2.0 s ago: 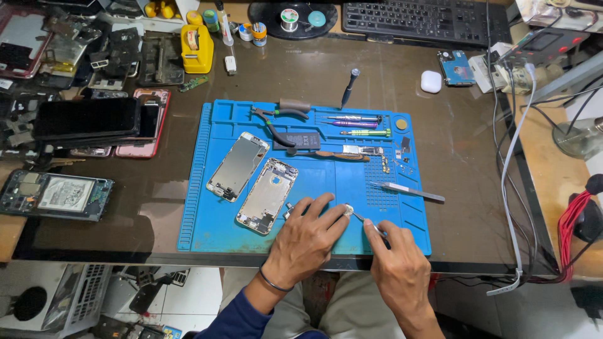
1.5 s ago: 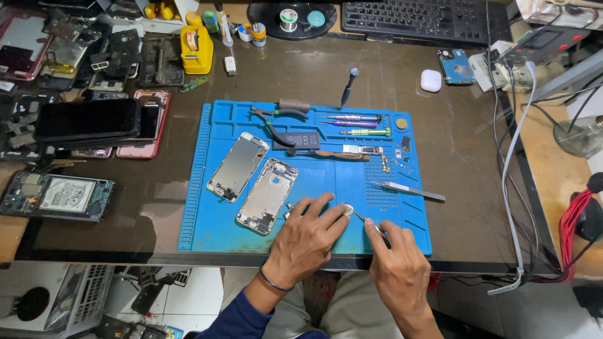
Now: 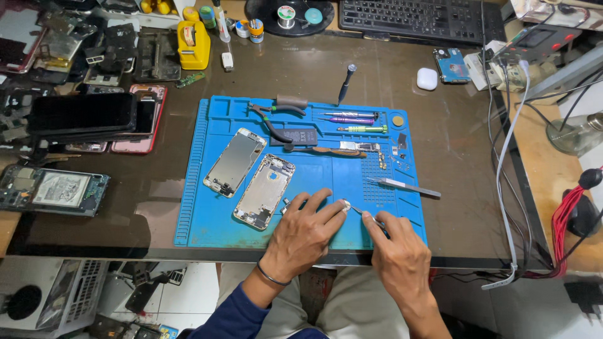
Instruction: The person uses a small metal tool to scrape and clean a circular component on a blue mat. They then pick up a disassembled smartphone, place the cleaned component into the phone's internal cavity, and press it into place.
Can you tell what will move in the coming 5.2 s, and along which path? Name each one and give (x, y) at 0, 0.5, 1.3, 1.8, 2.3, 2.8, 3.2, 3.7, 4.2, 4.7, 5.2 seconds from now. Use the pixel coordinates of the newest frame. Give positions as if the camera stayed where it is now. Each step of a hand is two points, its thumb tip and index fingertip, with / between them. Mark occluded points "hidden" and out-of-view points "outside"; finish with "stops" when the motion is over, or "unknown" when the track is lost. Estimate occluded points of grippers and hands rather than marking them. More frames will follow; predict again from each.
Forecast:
thin metal scalpel: (371, 219) (375, 217) (374, 210) (374, 213) (374, 212) (374, 210) (376, 208) (375, 208) (376, 208) (376, 207) (398, 206)
right hand: (386, 225)/(366, 215) (390, 219)/(367, 213) (393, 214)/(369, 210) (388, 216)/(368, 211) (386, 216)/(367, 209) (386, 213)/(367, 208) (394, 209)/(370, 209) (389, 208)/(369, 210) (392, 211)/(371, 213) (389, 207)/(370, 209) (411, 212)/(388, 208)

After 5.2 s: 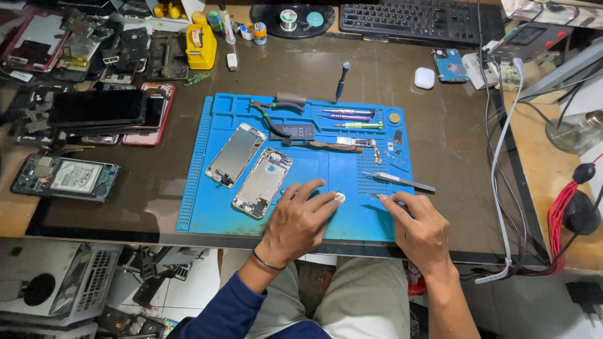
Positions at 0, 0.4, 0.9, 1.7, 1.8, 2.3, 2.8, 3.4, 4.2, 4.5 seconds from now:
thin metal scalpel: (390, 199) (394, 200) (395, 200) (394, 201) (395, 201) (376, 213) (370, 213) (368, 212) stops
left hand: (324, 212)/(338, 204) (342, 205)/(338, 196) (339, 206)/(335, 198) (339, 200)/(341, 195) (338, 200)/(341, 194) (332, 206)/(342, 195) (332, 208)/(341, 194) (330, 206)/(340, 195) stops
right hand: (403, 205)/(381, 200) (402, 206)/(382, 199) (401, 205)/(383, 199) (405, 207)/(384, 200) (405, 207)/(384, 200) (384, 215)/(367, 206) (380, 217)/(363, 207) (376, 216)/(361, 206) stops

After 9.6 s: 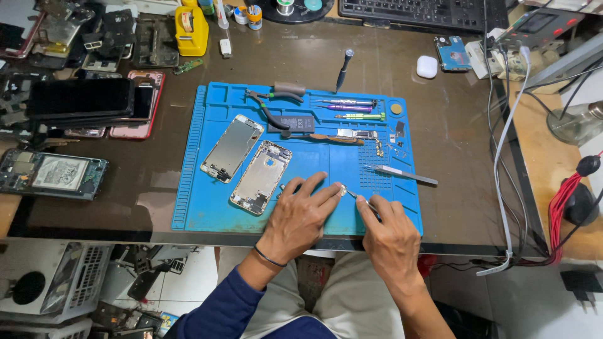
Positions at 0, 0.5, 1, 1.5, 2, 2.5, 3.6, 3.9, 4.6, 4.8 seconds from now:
small round metal component: (341, 189) (341, 190) (341, 190) (341, 190) (341, 191) (348, 193) (342, 194) (338, 195) (330, 180) (330, 181)
thin metal scalpel: (367, 203) (367, 203) (366, 204) (380, 199) (416, 217) (392, 201) (378, 191) (394, 176) (346, 110) (350, 115)
grey-handled craft knife: (401, 173) (401, 173) (401, 173) (401, 173) (401, 173) (401, 173) (401, 173) (400, 170) (349, 104) (355, 108)
left hand: (323, 203)/(340, 193) (324, 203)/(339, 193) (324, 204)/(340, 193) (316, 206)/(340, 196) (317, 206)/(330, 187) (316, 193)/(329, 181) (336, 197)/(339, 194) (331, 195)/(338, 193) (313, 189)/(330, 173) (319, 188)/(330, 173)
right hand: (376, 205)/(360, 200) (378, 206)/(361, 199) (376, 207)/(360, 199) (388, 209)/(373, 191) (357, 193)/(352, 190) (356, 192)/(356, 195) (388, 196)/(391, 196) (398, 181)/(402, 171) (357, 106)/(361, 107) (367, 118)/(363, 109)

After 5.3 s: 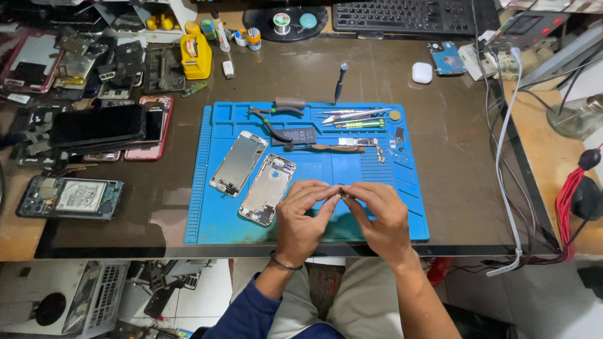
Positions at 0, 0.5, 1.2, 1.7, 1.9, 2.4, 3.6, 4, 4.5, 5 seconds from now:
small round metal component: (342, 191) (345, 199) (345, 201) stops
left hand: (339, 195)/(341, 188) (346, 198)/(342, 184) (344, 201)/(344, 196) (346, 202)/(344, 199) (347, 204)/(344, 197) (346, 201)/(341, 197) (348, 201)/(346, 198) (345, 201)/(347, 192) stops
right hand: (347, 198)/(343, 191) (352, 200)/(352, 200) (422, 226)/(420, 239) (537, 256)/(554, 290) (433, 235)/(429, 226) (355, 205)/(354, 204) (364, 207)/(360, 210) (451, 234)/(445, 243) (521, 273)/(537, 292) (353, 111)/(353, 115)

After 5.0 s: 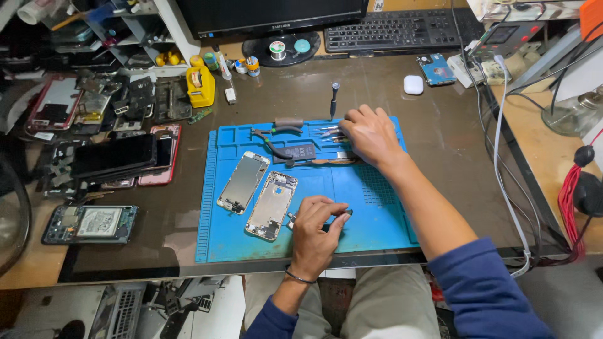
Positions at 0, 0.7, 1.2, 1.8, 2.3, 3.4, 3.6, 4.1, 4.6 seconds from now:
small round metal component: (348, 213) (350, 211) (349, 213) (351, 217) (353, 218) (352, 223) stops
grey-handled craft knife: (343, 131) (381, 180) (369, 207) (369, 209) (373, 207) (371, 211) (369, 215) (371, 214) (373, 210)
left hand: (347, 214)/(348, 206) (347, 214)/(344, 204) (346, 215)/(345, 202) (344, 215)/(344, 203) (343, 217)/(344, 203) (344, 221)/(341, 227) stops
right hand: (348, 126)/(348, 129) (378, 185)/(375, 174) (354, 215)/(356, 218) (357, 216)/(355, 225) (358, 212)/(358, 220) (357, 218)/(359, 226) (355, 223)/(354, 226) (356, 222)/(356, 226) (359, 219)/(358, 225)

